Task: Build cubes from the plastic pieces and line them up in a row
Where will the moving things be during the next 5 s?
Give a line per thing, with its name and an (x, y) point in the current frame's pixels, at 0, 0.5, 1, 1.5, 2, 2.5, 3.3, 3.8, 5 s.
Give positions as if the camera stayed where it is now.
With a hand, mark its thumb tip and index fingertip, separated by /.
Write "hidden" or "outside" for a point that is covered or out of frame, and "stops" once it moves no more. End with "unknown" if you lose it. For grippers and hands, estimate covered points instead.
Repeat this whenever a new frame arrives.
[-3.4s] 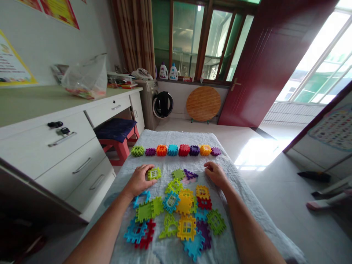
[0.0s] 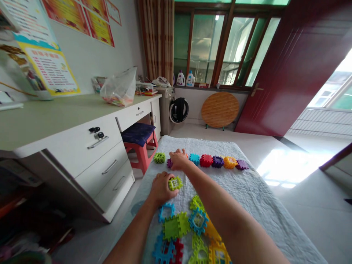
green lattice window tile: (175, 183) (174, 184) (174, 183) (176, 183) (174, 185) (168, 161) (172, 161) stops
small stack of purple tiles: (170, 163) (241, 155) (241, 163) stops
left hand: (176, 191)/(174, 178) (176, 189)/(174, 178) (176, 189)/(174, 178) (178, 189)/(175, 173) (160, 174)/(160, 166) (158, 171)/(158, 166) (160, 170)/(159, 166) (171, 179)/(170, 174) (169, 178)/(169, 175)
right hand: (173, 169)/(171, 159) (244, 162)/(238, 148) (247, 170)/(238, 156) (212, 176)/(205, 167) (177, 193)/(170, 177) (171, 166)/(168, 154) (179, 156)/(180, 142) (227, 196)/(220, 185) (215, 187)/(211, 184)

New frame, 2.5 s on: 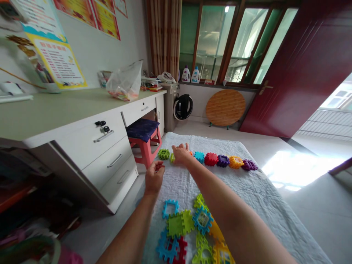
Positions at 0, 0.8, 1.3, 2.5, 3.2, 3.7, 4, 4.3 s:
green window tile: (204, 202) (204, 202) (204, 202) (204, 202) (204, 202) (197, 199) stops
solid green square tile: (207, 187) (207, 187) (207, 187) (212, 190) (212, 190) (213, 193) (216, 192) (216, 192)
purple triangle tile: (222, 190) (222, 190) (222, 190) hidden (227, 181) (232, 186) stops
left hand: (163, 167)/(163, 163) (164, 166)/(164, 163) (175, 176)/(175, 171) (173, 175)/(174, 171) (196, 214)/(207, 198) (194, 203)/(198, 187) (197, 212)/(199, 194) (195, 209)/(199, 194)
right hand: (176, 163)/(173, 151) (184, 154)/(185, 139) (232, 196)/(226, 184) (221, 187)/(216, 183) (217, 201)/(214, 185) (212, 196)/(211, 180) (252, 176)/(249, 174) (252, 175)/(248, 173)

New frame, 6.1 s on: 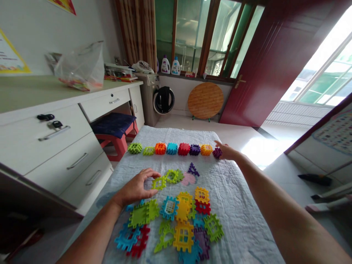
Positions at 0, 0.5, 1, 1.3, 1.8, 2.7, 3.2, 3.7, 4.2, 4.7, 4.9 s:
green window tile: (159, 183) (171, 176) (174, 176) (160, 166) (151, 149) (149, 150) stops
solid yellow square tile: (184, 209) (184, 209) (184, 209) (184, 209) (184, 209) (184, 209) (184, 209) (184, 209) (184, 209) (181, 206) (184, 193)
blue lattice window tile: (169, 208) (169, 208) (169, 208) (169, 208) (169, 208) (169, 208) (169, 208) (169, 208) (169, 208) (169, 208) (167, 199)
left hand: (156, 191)/(161, 178) (167, 185)/(173, 172) (170, 183)/(176, 173) (158, 172)/(164, 161) (147, 154)/(151, 149) (151, 157)/(159, 150) (181, 183)/(177, 175) (159, 177)/(160, 162) (149, 176)/(150, 171) stops
right hand: (221, 157)/(214, 141) (203, 180)/(197, 170) (204, 176)/(202, 169) (205, 176)/(203, 167) (205, 176)/(203, 167) (206, 175)/(203, 167) (205, 175)/(203, 167) (206, 175)/(203, 168) (205, 177)/(201, 169) (181, 219)/(175, 197) (184, 203)/(179, 182)

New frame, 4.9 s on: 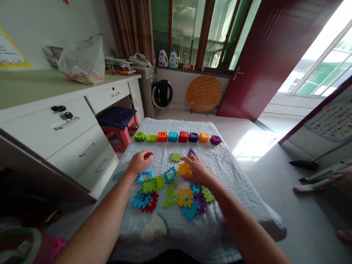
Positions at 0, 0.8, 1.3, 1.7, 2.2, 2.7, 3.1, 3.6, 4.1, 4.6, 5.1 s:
green arched window tile: hidden (190, 171) (187, 164) (187, 164) (187, 164) (187, 164) (187, 164) (186, 165) (186, 162) (184, 163) (187, 161)
solid yellow square tile: (184, 169) (199, 163) (200, 162) (200, 161) (203, 153) stops
yellow window tile: hidden hidden hidden hidden hidden (195, 160) (198, 161) (199, 160) (200, 159) stops
left hand: (153, 157)/(154, 155) (152, 157)/(154, 155) (152, 157)/(154, 154) (152, 157)/(154, 154) (152, 157)/(153, 155) (152, 157)/(153, 155) (152, 157)/(153, 155) (152, 157)/(153, 155) (152, 157)/(154, 155) (182, 171)/(185, 157) (184, 167)/(187, 158)
right hand: (184, 177)/(180, 162) (194, 166)/(195, 161) (191, 161)/(186, 156) (198, 161)/(197, 160) (197, 163)/(196, 160) (200, 157)/(196, 156) (194, 160)/(194, 156) (184, 169)/(186, 158) (183, 167)/(183, 154) (206, 149)/(207, 144) (208, 151)/(209, 147)

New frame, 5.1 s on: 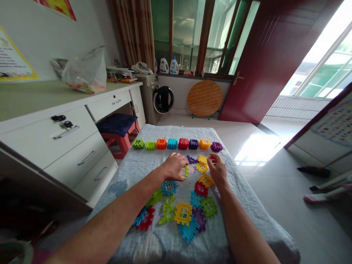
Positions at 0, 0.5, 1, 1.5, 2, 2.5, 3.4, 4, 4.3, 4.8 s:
green arched window tile: (185, 171) (151, 143) stops
red window tile: (201, 188) (201, 188) (201, 188) (201, 188) (201, 188) (201, 188) (201, 188) (198, 181) (198, 171) (195, 167)
green four-pane window tile: (209, 206) (209, 206) (209, 206) (209, 206) (209, 206) (209, 206) (209, 206) (202, 191) (199, 183) (185, 175)
blue window tile: (196, 199) (196, 199) (196, 199) (196, 199) (196, 199) (196, 199) (196, 199) (196, 199) (196, 199) (197, 191)
left hand: (183, 177)/(186, 167) (149, 146)/(152, 140) (150, 149)/(154, 143) (159, 148)/(163, 141) (198, 198)/(199, 188) (176, 178)/(181, 172) (172, 168)/(177, 160) (212, 211)/(209, 203) (197, 187)/(200, 184) (199, 222)/(201, 212)

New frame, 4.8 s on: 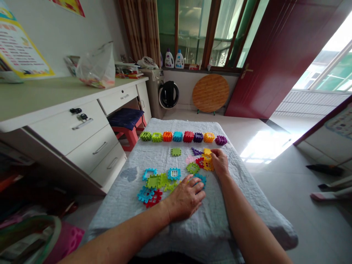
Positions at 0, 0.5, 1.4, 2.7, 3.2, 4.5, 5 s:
solid green square tile: (176, 152) (176, 152) (176, 152) (180, 151) (146, 132) (148, 134) (146, 131)
blue window tile: (200, 180) (197, 174) stops
solid green square tile: (154, 182) (155, 173) (156, 161) hidden hidden hidden hidden
left hand: (202, 205)/(204, 197) (167, 192)/(170, 172) (157, 165)/(157, 154) (177, 157)/(179, 151) (145, 136)/(148, 129) (145, 139)/(152, 131) (160, 151)/(166, 141)

